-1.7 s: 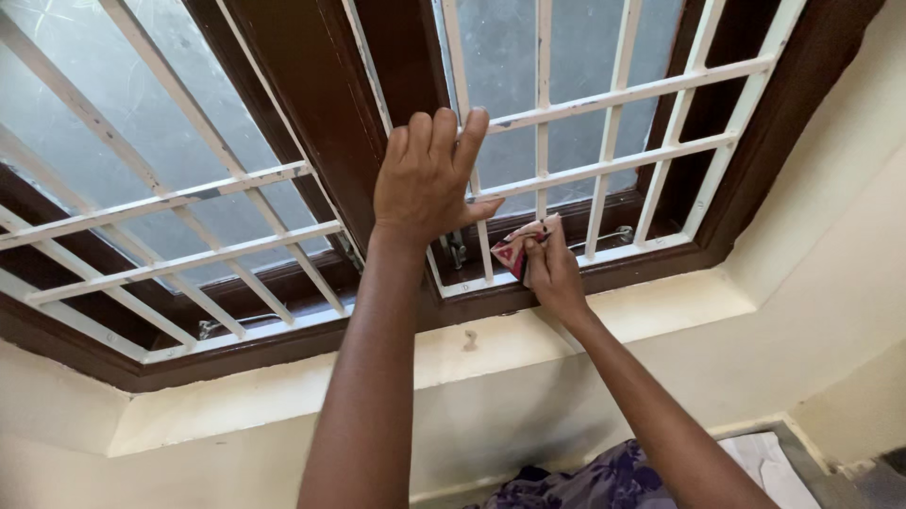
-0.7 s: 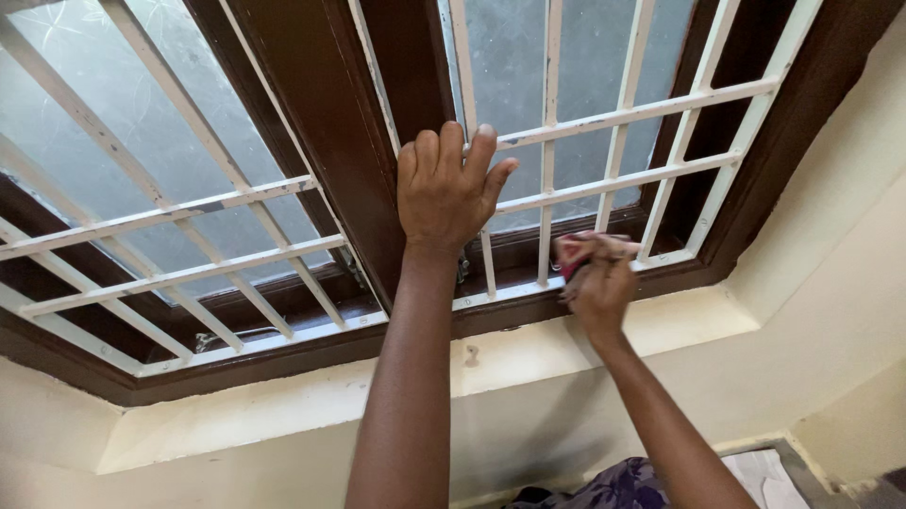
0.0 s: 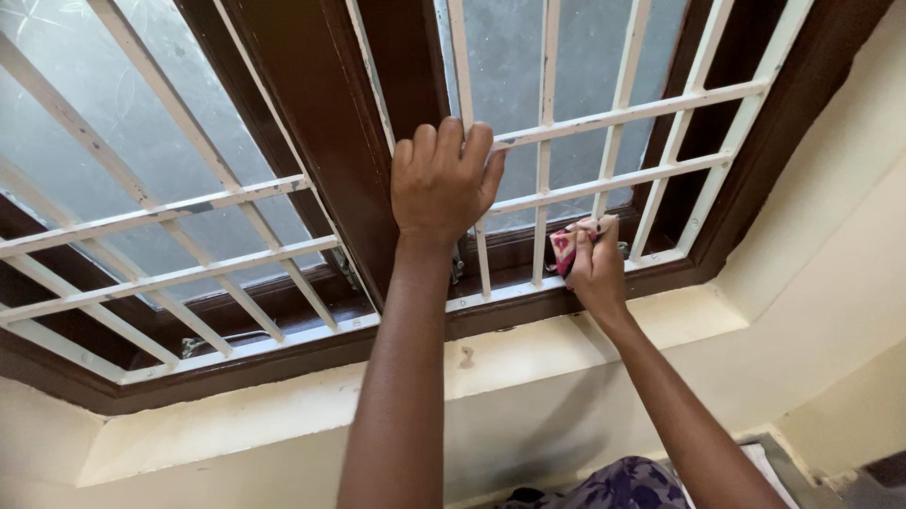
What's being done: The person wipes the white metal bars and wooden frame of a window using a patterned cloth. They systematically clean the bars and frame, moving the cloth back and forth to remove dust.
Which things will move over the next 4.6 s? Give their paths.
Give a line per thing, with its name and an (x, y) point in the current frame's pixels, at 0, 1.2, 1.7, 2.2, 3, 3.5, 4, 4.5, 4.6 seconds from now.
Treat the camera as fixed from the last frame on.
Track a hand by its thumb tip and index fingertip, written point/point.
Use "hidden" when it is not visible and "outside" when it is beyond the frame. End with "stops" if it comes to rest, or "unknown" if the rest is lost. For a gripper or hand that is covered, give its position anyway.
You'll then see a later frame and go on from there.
pink patterned cloth: (575, 245) (486, 288) (713, 204) (639, 216) (631, 232) (629, 235) (651, 264) (485, 260) (474, 263)
left hand: (495, 147)/(472, 140) (484, 147)/(476, 117) stops
right hand: (584, 226)/(585, 222) (498, 275)/(492, 270) (724, 182)/(765, 184) (653, 203)/(654, 190) (637, 222)/(644, 205) (634, 232)/(648, 210) (661, 285)/(661, 266) (494, 258)/(492, 248) (484, 266)/(480, 252)

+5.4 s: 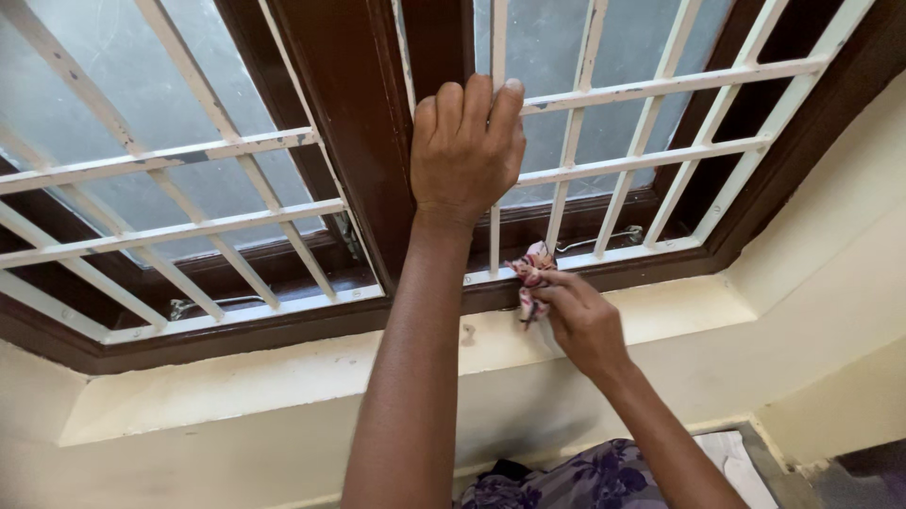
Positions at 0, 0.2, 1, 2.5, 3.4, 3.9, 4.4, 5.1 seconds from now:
pink patterned cloth: (534, 279) (639, 258) (690, 253) (635, 201) (553, 239) (559, 248) (516, 232) (547, 254)
right hand: (549, 300)/(541, 290) (671, 272)/(668, 259) (674, 270)/(668, 256) (653, 189)/(635, 169) (554, 248)/(545, 232) (568, 258)/(562, 228) (519, 232)/(516, 206) (552, 255)/(563, 252)

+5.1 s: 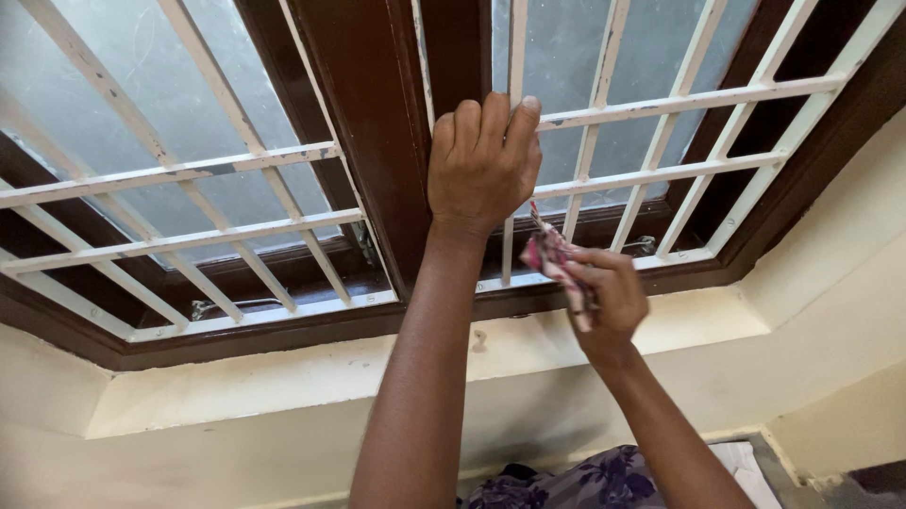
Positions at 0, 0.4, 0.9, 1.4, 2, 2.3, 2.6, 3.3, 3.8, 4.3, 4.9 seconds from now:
pink patterned cloth: (558, 266) (508, 255) (745, 232) (649, 252) (693, 204) (663, 233) (665, 217) (605, 284) (539, 299) (584, 394) (588, 502)
left hand: (524, 126)/(522, 94) (523, 127)/(520, 95) (523, 129)/(520, 100) (525, 128)/(521, 98) (523, 130)/(520, 102) (524, 130)/(520, 100) (525, 129)/(520, 100) (523, 127)/(522, 100) (524, 133)/(521, 106) (566, 187)/(533, 115) (565, 482)/(570, 474)
right hand: (562, 267)/(573, 265) (522, 275)/(516, 257) (764, 245)/(782, 248) (660, 251)/(654, 237) (704, 184)/(697, 164) (666, 226)/(665, 207) (680, 198)/(683, 175) (596, 312)/(587, 283) (531, 315)/(528, 303) (610, 398)/(602, 364) (609, 467)/(596, 459)

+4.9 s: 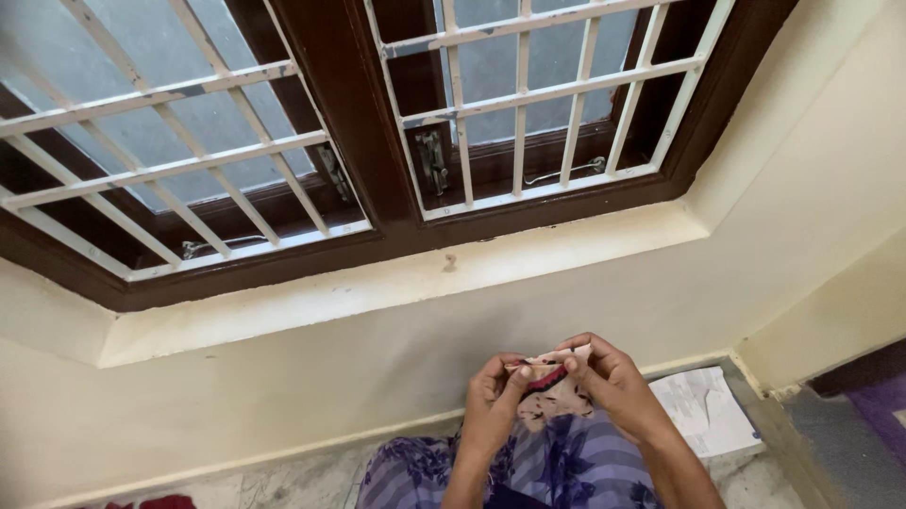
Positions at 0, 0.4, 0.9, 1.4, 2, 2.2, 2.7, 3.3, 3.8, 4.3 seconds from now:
pink patterned cloth: (549, 385) (538, 417) (540, 406) (531, 398) (542, 426) (539, 412) (517, 397) (555, 414) (653, 203) (419, 50)
left hand: (528, 368)/(534, 365) (517, 371)/(520, 368) (553, 416)/(526, 390) (531, 404)/(525, 395) (459, 403)/(501, 388) (488, 398)/(498, 388) (486, 399)/(514, 379) (507, 392)/(494, 368) (443, 141)/(371, 62) (404, 127)/(380, 86)
right hand: (567, 354)/(558, 353) (548, 419)/(542, 401) (574, 372)/(539, 366) (557, 386)/(548, 390) (594, 358)/(584, 358) (587, 343)/(580, 346) (524, 413)/(509, 385) (554, 405)/(547, 387) (662, 181)/(672, 172) (407, 80)/(399, 71)

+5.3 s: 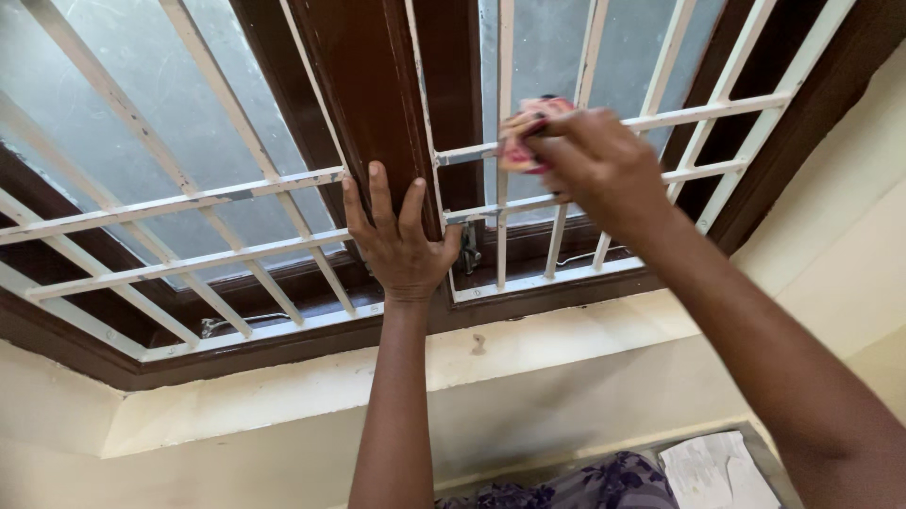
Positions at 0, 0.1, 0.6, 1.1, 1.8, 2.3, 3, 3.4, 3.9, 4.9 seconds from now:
pink patterned cloth: (534, 136) (640, 122) (522, 121) (631, 163) (524, 195) (572, 189) (627, 217) (635, 224) (613, 273) (561, 259)
right hand: (531, 150)/(535, 137) (633, 134)/(645, 120) (507, 150)/(513, 141) (648, 181)/(642, 178) (529, 216)/(526, 205) (548, 204)/(547, 198) (632, 219)/(637, 210) (649, 208)/(653, 198) (623, 266)/(641, 271) (560, 264)/(566, 253)

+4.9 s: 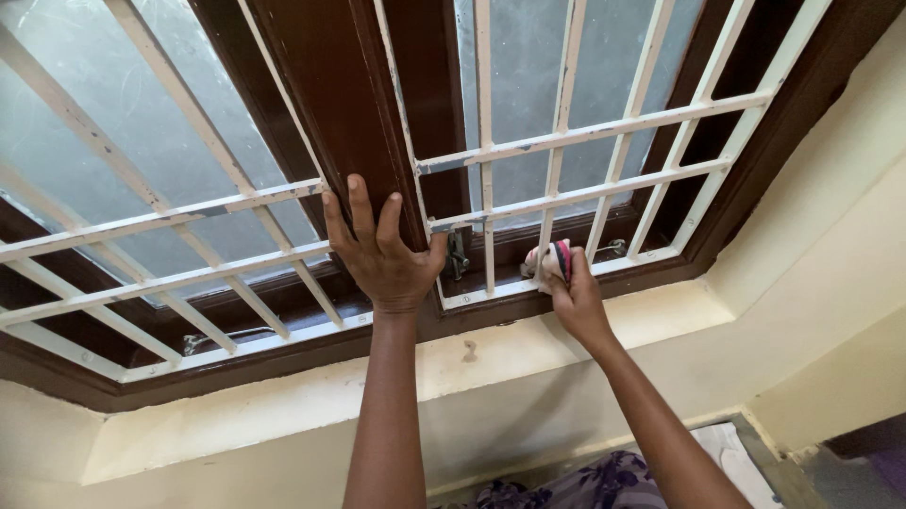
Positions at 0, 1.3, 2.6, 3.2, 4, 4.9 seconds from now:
pink patterned cloth: (549, 264) (485, 265) (437, 264) (478, 359) (334, 269) (343, 297)
left hand: (433, 216)/(393, 197) (428, 221)/(389, 197) (399, 247)/(388, 200) (441, 350)/(417, 319) (347, 274)/(345, 274) (326, 301)/(324, 295)
right hand: (549, 270)/(554, 259) (487, 269)/(487, 250) (442, 280)/(441, 252) (485, 351)/(477, 337) (469, 153)/(496, 99) (465, 145)/(489, 79)

